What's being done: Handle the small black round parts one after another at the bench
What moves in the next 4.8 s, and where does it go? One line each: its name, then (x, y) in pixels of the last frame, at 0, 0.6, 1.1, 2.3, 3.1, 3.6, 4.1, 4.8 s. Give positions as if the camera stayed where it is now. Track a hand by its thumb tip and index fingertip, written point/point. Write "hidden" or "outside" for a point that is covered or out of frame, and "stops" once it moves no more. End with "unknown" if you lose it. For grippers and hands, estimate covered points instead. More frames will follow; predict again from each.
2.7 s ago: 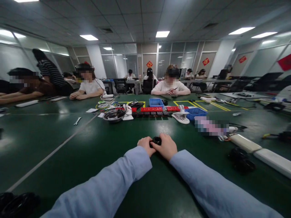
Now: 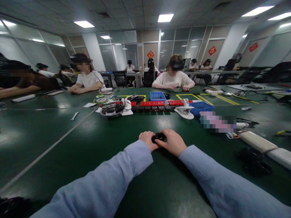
black round plastic part: (159, 138) (161, 141) (160, 142) (161, 145) (159, 149) (162, 147) (163, 153) (162, 148)
left hand: (160, 144)/(155, 139) (158, 155)/(158, 133) (160, 149)/(155, 142) (160, 151)/(155, 144) (161, 162)/(159, 140) (165, 156)/(158, 147) (162, 164)/(162, 148) (163, 157)/(158, 148)
right hand: (156, 140)/(160, 137) (159, 145)/(159, 130) (157, 146)/(158, 138) (157, 147)/(161, 141) (166, 145)/(165, 134) (158, 149)/(164, 145) (165, 157)/(157, 145) (161, 153)/(162, 144)

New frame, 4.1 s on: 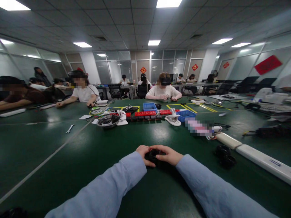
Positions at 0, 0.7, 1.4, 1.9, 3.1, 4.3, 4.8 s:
left hand: (154, 166)/(154, 152) (155, 160)/(151, 152) (155, 161)/(154, 147) (156, 160)/(151, 152) (156, 163)/(154, 152) (155, 165)/(153, 155) (154, 163)/(154, 148)
right hand: (155, 157)/(149, 148) (152, 156)/(153, 148) (155, 160)/(155, 144) (154, 157)/(154, 148) (155, 159)/(151, 148) (154, 158)/(153, 151) (154, 159)/(154, 145)

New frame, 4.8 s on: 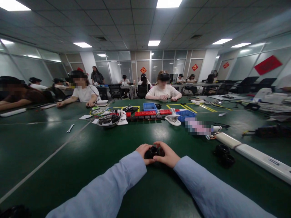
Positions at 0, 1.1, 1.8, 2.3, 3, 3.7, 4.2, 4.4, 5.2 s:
left hand: (154, 162)/(154, 147) (157, 169)/(154, 150) (154, 168)/(154, 156) (154, 160)/(153, 148) (155, 163)/(153, 152) (156, 161)/(152, 150) (154, 167)/(153, 155) (154, 164)/(154, 151) (155, 159)/(152, 150)
right hand: (154, 158)/(154, 145) (153, 162)/(152, 147) (155, 165)/(150, 152) (156, 157)/(154, 146) (155, 159)/(152, 148) (154, 158)/(152, 146) (157, 164)/(151, 151) (156, 161)/(151, 148) (155, 157)/(153, 146)

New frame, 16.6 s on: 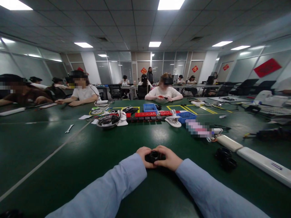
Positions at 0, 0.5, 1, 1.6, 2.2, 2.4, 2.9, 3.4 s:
right hand: (155, 165)/(151, 153) (154, 162)/(152, 150) (156, 164)/(152, 152) (155, 156)/(157, 149) (158, 167)/(153, 154) (158, 167)/(152, 154) (155, 157)/(157, 150) (157, 165)/(152, 153)

